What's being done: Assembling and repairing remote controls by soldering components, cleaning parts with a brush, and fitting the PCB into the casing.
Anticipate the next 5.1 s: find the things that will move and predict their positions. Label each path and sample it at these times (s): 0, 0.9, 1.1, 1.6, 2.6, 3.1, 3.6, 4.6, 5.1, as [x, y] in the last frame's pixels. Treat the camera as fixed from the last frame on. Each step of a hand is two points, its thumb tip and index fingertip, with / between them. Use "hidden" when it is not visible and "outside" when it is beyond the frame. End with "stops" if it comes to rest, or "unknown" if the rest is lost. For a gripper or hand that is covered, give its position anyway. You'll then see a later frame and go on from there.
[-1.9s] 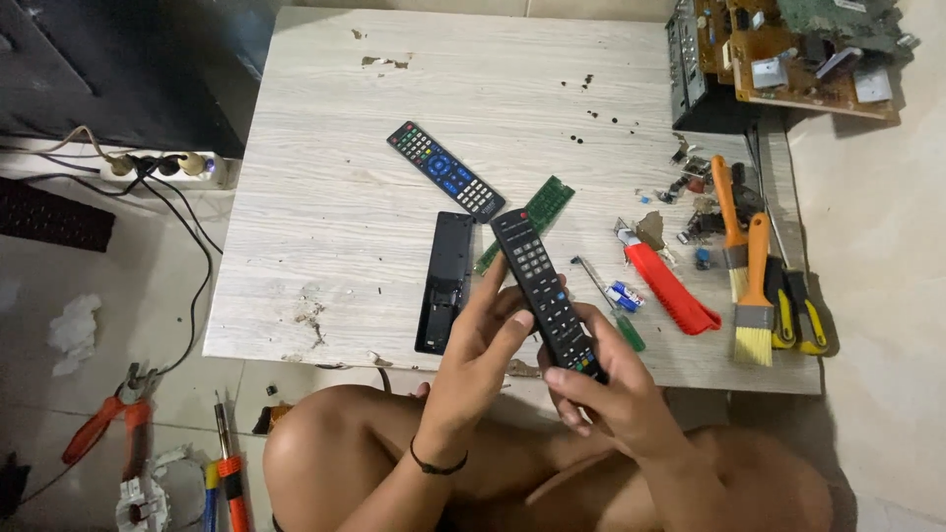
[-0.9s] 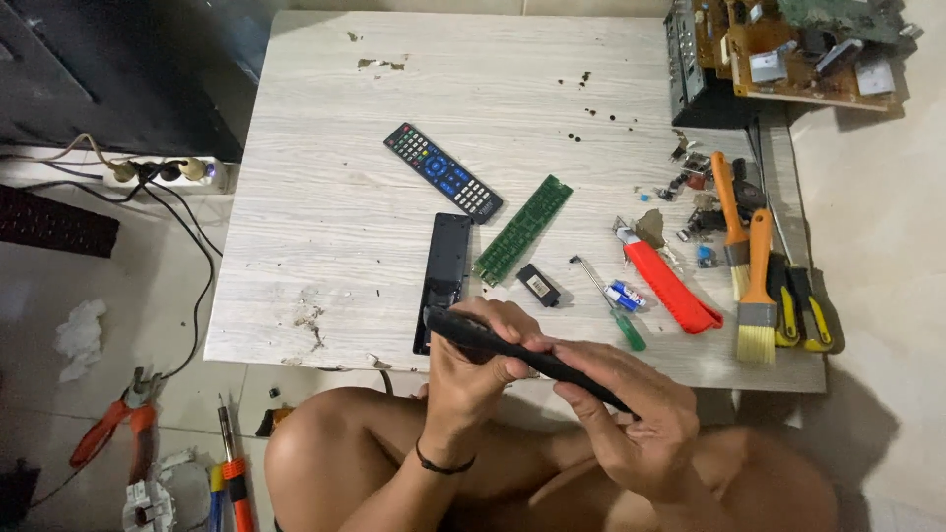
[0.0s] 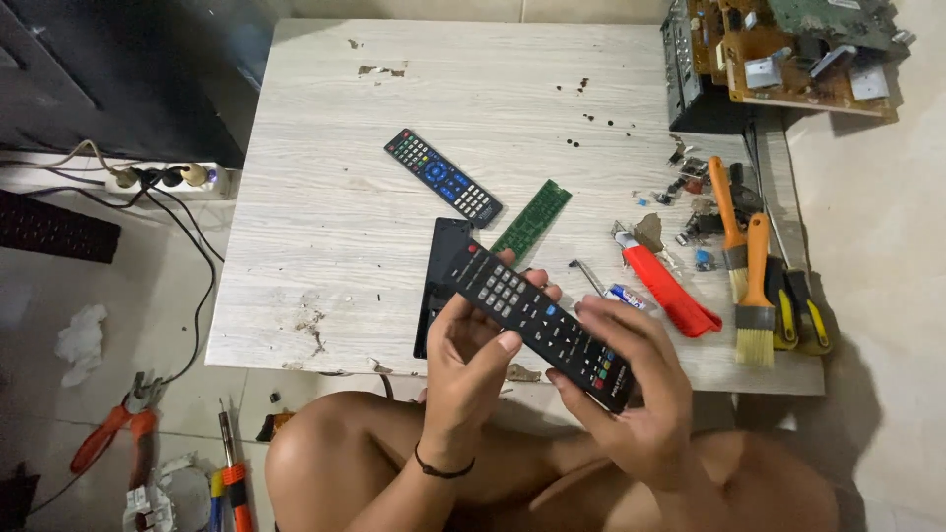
black remote control: [538, 324] [520, 331] [521, 336] [507, 342] [514, 338] [519, 350] [529, 323] [505, 349] [517, 339]
left hand: [519, 341]/[503, 259] [482, 324]/[489, 286] [470, 326]/[486, 294] [455, 320]/[470, 303] [474, 340]/[458, 298] [480, 354]/[463, 317] [491, 311]/[499, 258] [470, 314]/[503, 299] [484, 310]/[514, 319]
right hand: [556, 381]/[582, 320] [563, 379]/[564, 337] [563, 385]/[566, 344] [547, 389]/[549, 356] [557, 387]/[564, 345] [565, 390]/[579, 355] [553, 381]/[574, 345] [524, 383]/[537, 349] [540, 353]/[538, 333]

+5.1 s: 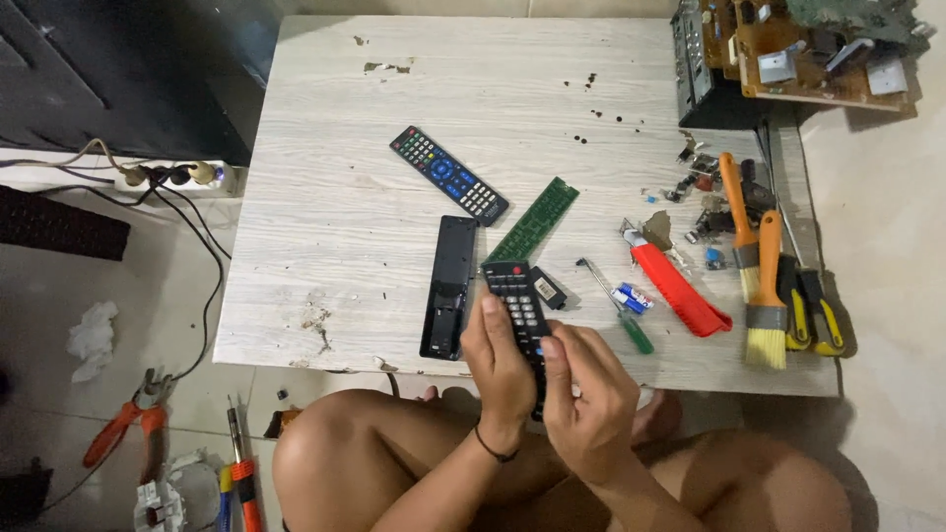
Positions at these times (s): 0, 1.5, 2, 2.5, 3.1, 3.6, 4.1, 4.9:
black remote control: [523, 334] [515, 335] [538, 353] [557, 419] [537, 380] [449, 329] [471, 329] [465, 331]
blue and white battery: [628, 301] [628, 301] [628, 301] [628, 301] [628, 301] [628, 301] [581, 325] [501, 363]
left hand: [490, 305]/[520, 315] [481, 300]/[511, 300] [515, 350]/[520, 325] [544, 426]/[544, 387] [518, 377]/[531, 358] [402, 278]/[457, 263] [420, 280]/[478, 249] [416, 287]/[474, 254]
right hand: [546, 348]/[544, 329] [538, 352]/[533, 330] [561, 376]/[548, 352] [560, 447]/[555, 405] [542, 411]/[552, 350] [639, 314]/[639, 293] [637, 323]/[644, 307] [515, 381]/[527, 383]

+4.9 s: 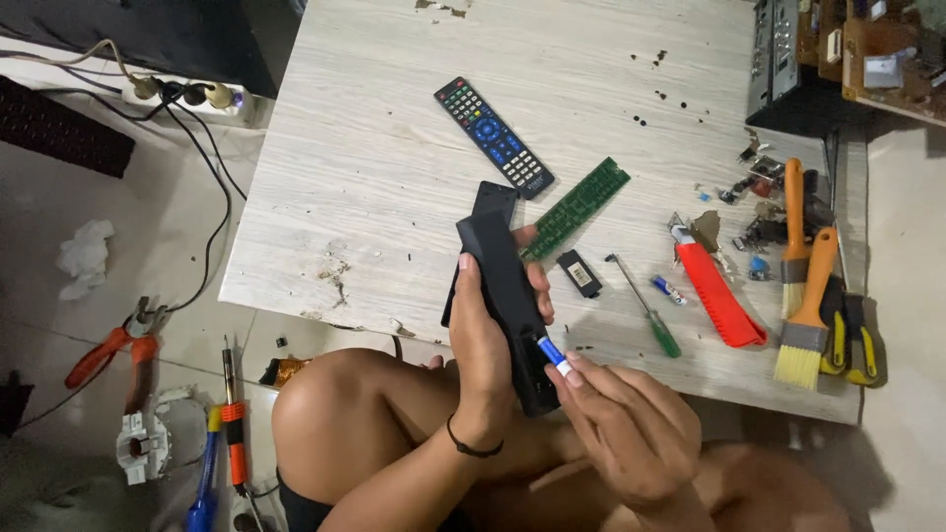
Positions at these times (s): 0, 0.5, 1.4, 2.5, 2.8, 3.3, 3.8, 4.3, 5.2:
black remote control: [510, 312] [503, 308] [541, 317] [531, 316] [533, 322] [536, 298] [557, 317] [576, 330] [588, 378]
blue and white battery: [554, 355] [540, 352] [553, 363] [544, 376] [544, 388] hidden hidden hidden hidden
blue and white battery: [668, 290] [668, 290] [668, 290] [555, 369] [543, 360] hidden hidden hidden hidden
left hand: [464, 256]/[529, 228] [459, 262]/[518, 229] [497, 262]/[563, 257] [499, 260]/[565, 252] [500, 262]/[567, 255] [525, 260]/[535, 237] [560, 296]/[571, 260] [580, 345]/[583, 294] [599, 395]/[597, 348]
right hand: [555, 372]/[572, 377] [553, 377]/[557, 374] [547, 385]/[568, 379] [564, 382]/[567, 357] [547, 377]/[546, 358] [549, 383]/[563, 337] [566, 374]/[562, 337] [579, 380]/[584, 337] [577, 395]/[574, 340]

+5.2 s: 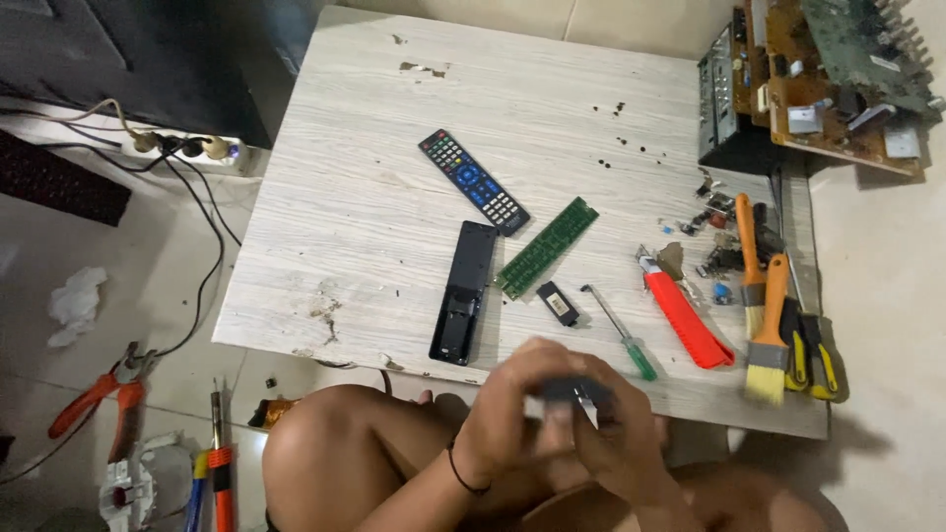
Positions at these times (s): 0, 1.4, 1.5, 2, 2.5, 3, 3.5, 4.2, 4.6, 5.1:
black remote control: [566, 396] [629, 264] [601, 237] [561, 70] [558, 91] stops
remote front panel with blue buttons: [473, 182] [473, 182] [473, 182] [473, 182] [471, 170] [491, 154] [686, 270] [732, 285] [709, 308] [710, 324]
black remote back casing: [463, 291] [463, 291] [463, 291] [470, 266] [430, 253] [393, 249] [438, 254] [431, 259] stops
long green circuit board: [547, 247] [547, 247] [547, 247] [547, 247] [547, 247] [547, 247] [547, 247] [531, 218] [504, 220] [592, 281]
left hand: [576, 409]/[570, 365] [450, 234]/[447, 226] [450, 230]/[445, 225] [481, 271]/[451, 227] [449, 280]/[418, 240] [421, 244]/[390, 223] [453, 268]/[415, 215] [507, 251]/[504, 234] [499, 268]/[495, 247] [581, 339]/[578, 315]
right hand: [561, 419]/[556, 366] [619, 309]/[650, 265] [595, 275]/[624, 233] [561, 100]/[581, 98] [485, 165]/[506, 150] [483, 196]/[521, 162] [673, 314]/[699, 265] [714, 311]/[754, 278] [699, 338]/[732, 310] [593, 326]/[603, 287]

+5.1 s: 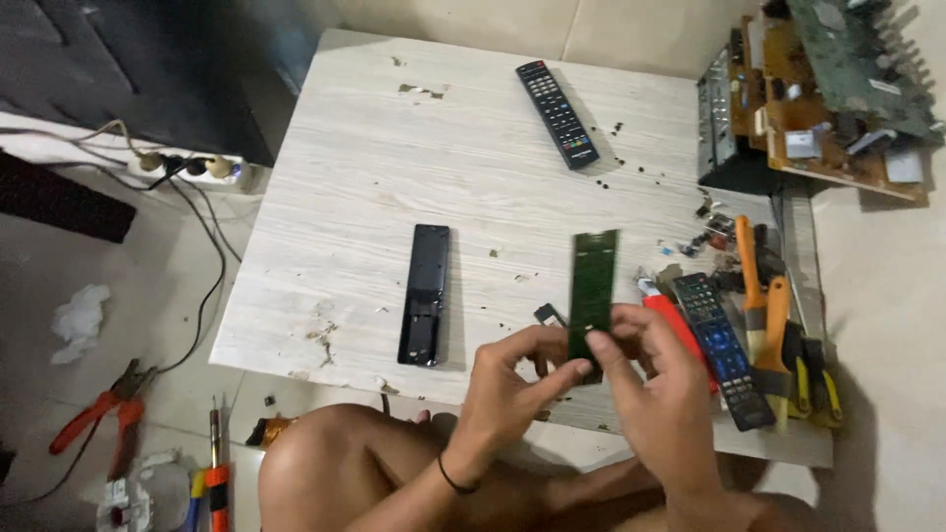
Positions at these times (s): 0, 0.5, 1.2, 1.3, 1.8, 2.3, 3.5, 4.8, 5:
black remote back casing: [424, 294] [424, 274] [505, 300] [501, 302] [487, 301] [486, 302] [511, 315] [485, 296] [481, 293]
long green circuit board: [591, 304] [591, 311] [616, 293] [611, 293] [613, 289] [634, 299] [530, 309] [489, 293] [486, 291]
left hand: [581, 366]/[577, 340] [445, 297]/[406, 249] [475, 306]/[501, 260] [477, 313]/[510, 269] [487, 325]/[494, 258] [499, 339]/[508, 277] [525, 355]/[534, 301] [494, 309]/[508, 290] [494, 311]/[507, 289]
right hand: [592, 352]/[603, 311] [587, 362]/[593, 305] [623, 349]/[600, 288] [624, 349]/[599, 293] [625, 367]/[603, 306] [594, 384]/[603, 312] [531, 389]/[548, 317] [532, 369]/[518, 352] [530, 369]/[519, 348]

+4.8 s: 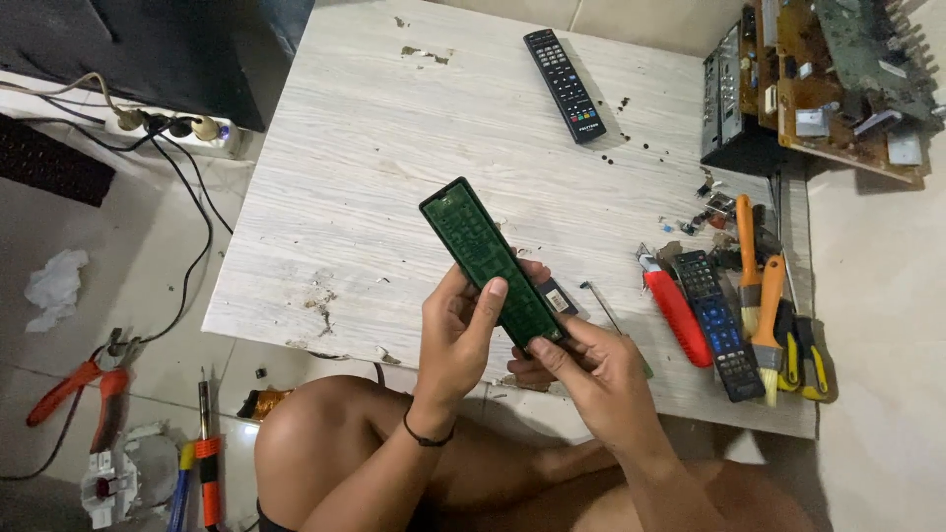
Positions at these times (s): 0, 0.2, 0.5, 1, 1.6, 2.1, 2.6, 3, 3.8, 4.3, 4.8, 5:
black remote back casing: [495, 270] [492, 267] [494, 246] [511, 255] [551, 279] [578, 316] [570, 308] [559, 291] [552, 271] [538, 262] [570, 255] [590, 246]
long green circuit board: [494, 267] [492, 265] [495, 244] [511, 251] [553, 276] [580, 311] [572, 305] [561, 288] [553, 269] [540, 259] [572, 252] [590, 243]
orange-handled brush with yellow bristles: [767, 330] [767, 330] [767, 330] [769, 278] outside [658, 317] [660, 335] [663, 364] [566, 430] [588, 362] [604, 366] [618, 360]
left hand: [504, 285]/[519, 265] [505, 286]/[518, 264] [525, 292]/[527, 244] [505, 280]/[513, 248] [535, 309]/[548, 269] [550, 341]/[568, 294] [546, 340]/[564, 294] [535, 324]/[553, 282] [523, 300]/[540, 263] [525, 311]/[542, 275] [554, 344]/[567, 287] [541, 362]/[560, 290]
right hand: [539, 347]/[524, 329] [538, 347]/[525, 325] [545, 329]/[530, 323] [757, 289]/[777, 283] [915, 289]/outside [671, 314]/[700, 299] [667, 323]/[683, 317] [622, 384]/[637, 379] [591, 446]/[580, 422] [537, 371]/[563, 370] [565, 356]/[577, 360] [572, 354]/[584, 356]

